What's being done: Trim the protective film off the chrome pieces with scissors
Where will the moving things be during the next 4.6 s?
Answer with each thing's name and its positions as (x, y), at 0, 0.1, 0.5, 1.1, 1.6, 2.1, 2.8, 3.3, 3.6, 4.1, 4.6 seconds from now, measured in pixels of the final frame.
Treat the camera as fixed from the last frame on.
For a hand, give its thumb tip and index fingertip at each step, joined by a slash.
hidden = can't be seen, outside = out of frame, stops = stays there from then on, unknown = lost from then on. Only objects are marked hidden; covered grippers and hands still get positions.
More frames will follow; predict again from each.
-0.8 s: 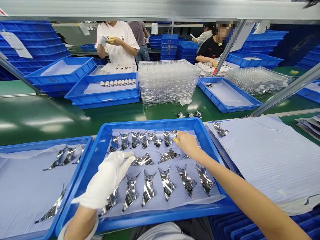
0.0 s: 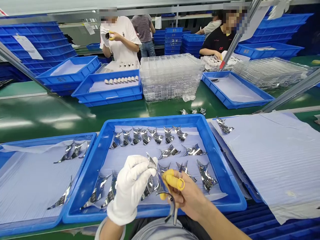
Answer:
curved chrome piece: (161, 179) (161, 182) (163, 176) (160, 176) (160, 177) (160, 175) (154, 186) (154, 187) (154, 186) (154, 186) (158, 177)
slim metal trimming tool with blue end: (175, 212) (175, 210) (187, 181) (177, 218) (178, 216) (178, 194) (183, 191) (181, 179) (182, 183) (184, 186) (185, 186)
left hand: (150, 169)/(152, 165) (152, 170)/(156, 165) (150, 168)/(149, 152) (145, 169)/(150, 165) (145, 174)/(145, 162) (148, 186)/(151, 174) (142, 163)/(141, 163) (147, 163)/(143, 165) (149, 163)/(144, 163) (146, 159)/(144, 158) (162, 174)/(150, 153)
right hand: (166, 174)/(167, 188) (167, 176)/(169, 187) (165, 180)/(171, 186) (171, 190)/(163, 195) (172, 190)/(162, 189) (167, 181)/(162, 189) (160, 184)/(167, 195) (162, 177)/(166, 184) (163, 178)/(166, 186) (161, 182)/(166, 189) (162, 180)/(168, 189)

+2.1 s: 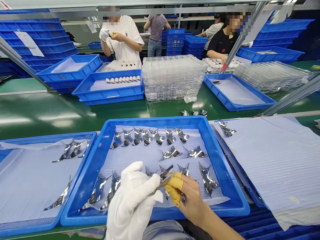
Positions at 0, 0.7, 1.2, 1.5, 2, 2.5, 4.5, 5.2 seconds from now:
curved chrome piece: (164, 179) (158, 190) (158, 191) (158, 190) (159, 190) (163, 182) (166, 193) (173, 183)
slim metal trimming tool with blue end: (182, 199) (188, 196) (185, 183) (187, 188) (189, 190) (191, 191) (190, 191) (190, 206)
left hand: (152, 190)/(156, 178) (146, 166)/(144, 165) (151, 165)/(147, 167) (152, 166)/(148, 165) (149, 162)/(147, 160) (166, 177)/(153, 155) (155, 158)/(155, 160) (154, 179)/(159, 172)
right hand: (170, 184)/(166, 192) (165, 189)/(171, 200) (167, 181)/(169, 188) (167, 182)/(170, 190) (166, 186)/(170, 193) (166, 183)/(173, 193) (166, 193)/(173, 195) (176, 189)/(166, 185)

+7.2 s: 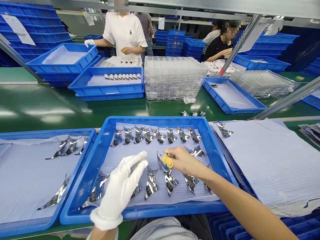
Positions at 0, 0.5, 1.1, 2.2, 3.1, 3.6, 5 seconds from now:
curved chrome piece: (163, 162) (162, 170) (169, 169) (166, 182) (176, 179) (170, 178) (172, 180)
slim metal trimming tool with blue end: (198, 167) (180, 192) (181, 182) (188, 184) (192, 183) (189, 188) (190, 182)
left hand: (146, 168)/(145, 156) (156, 164)/(154, 160) (157, 185)/(163, 172) (152, 161)/(149, 157) (158, 159)/(154, 155) unknown
right hand: (165, 160)/(171, 166) (165, 184)/(164, 188) (166, 179)/(169, 190) (171, 182)/(170, 194) (174, 182)/(173, 189) (169, 183)/(171, 192) (172, 181)/(174, 190)

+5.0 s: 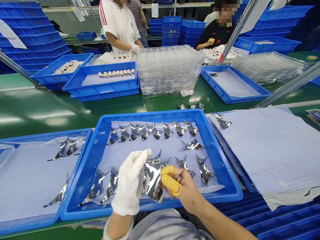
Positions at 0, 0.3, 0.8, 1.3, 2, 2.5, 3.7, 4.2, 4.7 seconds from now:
curved chrome piece: (153, 178) (155, 175) (158, 175) (159, 176) (157, 176) (152, 176) (250, 119) (237, 117) (232, 120)
curved chrome piece: (193, 145) (193, 145) (193, 145) (193, 145) (193, 145) (193, 145) (193, 145) (193, 145) (182, 152)
slim metal trimming tool with blue end: (179, 177) (179, 175) (180, 178) (179, 178) (178, 179) (182, 181) hidden (258, 133) (235, 150)
left hand: (146, 154)/(144, 153) (149, 154)/(146, 151) (151, 156)/(148, 148) (152, 156)/(149, 149) (152, 154)/(150, 148) (145, 154)/(148, 154) (151, 151)/(149, 150) (137, 155)/(136, 154) (142, 161)/(147, 153)
right hand: (160, 177)/(164, 185) (159, 180)/(164, 182) (161, 176)/(163, 181) (159, 180)/(165, 181) (160, 179)/(161, 182) (157, 184)/(167, 185) (239, 124)/(237, 126) (228, 121)/(232, 118) unknown

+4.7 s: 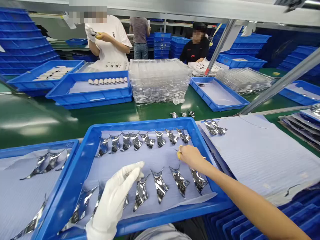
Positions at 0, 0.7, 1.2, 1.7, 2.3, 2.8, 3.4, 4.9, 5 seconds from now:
curved chrome piece: (175, 161) (153, 179) (155, 181) (156, 177) (157, 180) (158, 181) (159, 177) (224, 128) (224, 128)
slim metal trimming tool with blue end: (222, 156) (168, 205) (178, 192) (180, 191) (178, 209) (173, 204) (175, 194) (230, 136) (225, 141)
left hand: (134, 174)/(140, 164) (144, 173)/(144, 166) (142, 174)/(142, 170) unknown

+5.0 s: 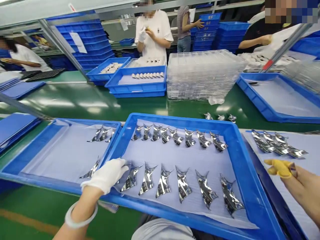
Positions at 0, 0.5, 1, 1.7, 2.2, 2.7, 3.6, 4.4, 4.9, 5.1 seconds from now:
curved chrome piece: hidden (120, 165) (182, 185) (172, 170) (181, 179) (184, 181) (181, 182) (188, 183) (193, 188) (191, 191)
slim metal trimming tool with blue end: (292, 167) (217, 181) (204, 198) (218, 218) hidden hidden outside (205, 218) (208, 216) (212, 231)
left hand: (126, 165)/(127, 165) (130, 160)/(132, 156) (165, 166)/(168, 160) (165, 161)/(158, 152) (172, 168)/(166, 154) (174, 172)/(170, 158) (161, 166)/(168, 166) (170, 177)/(174, 172) (176, 189)/(175, 183) (167, 180)/(171, 175)
right hand: (275, 162)/(272, 171) (202, 177)/(195, 177) (187, 190)/(187, 192) (234, 183)/(211, 176) unknown

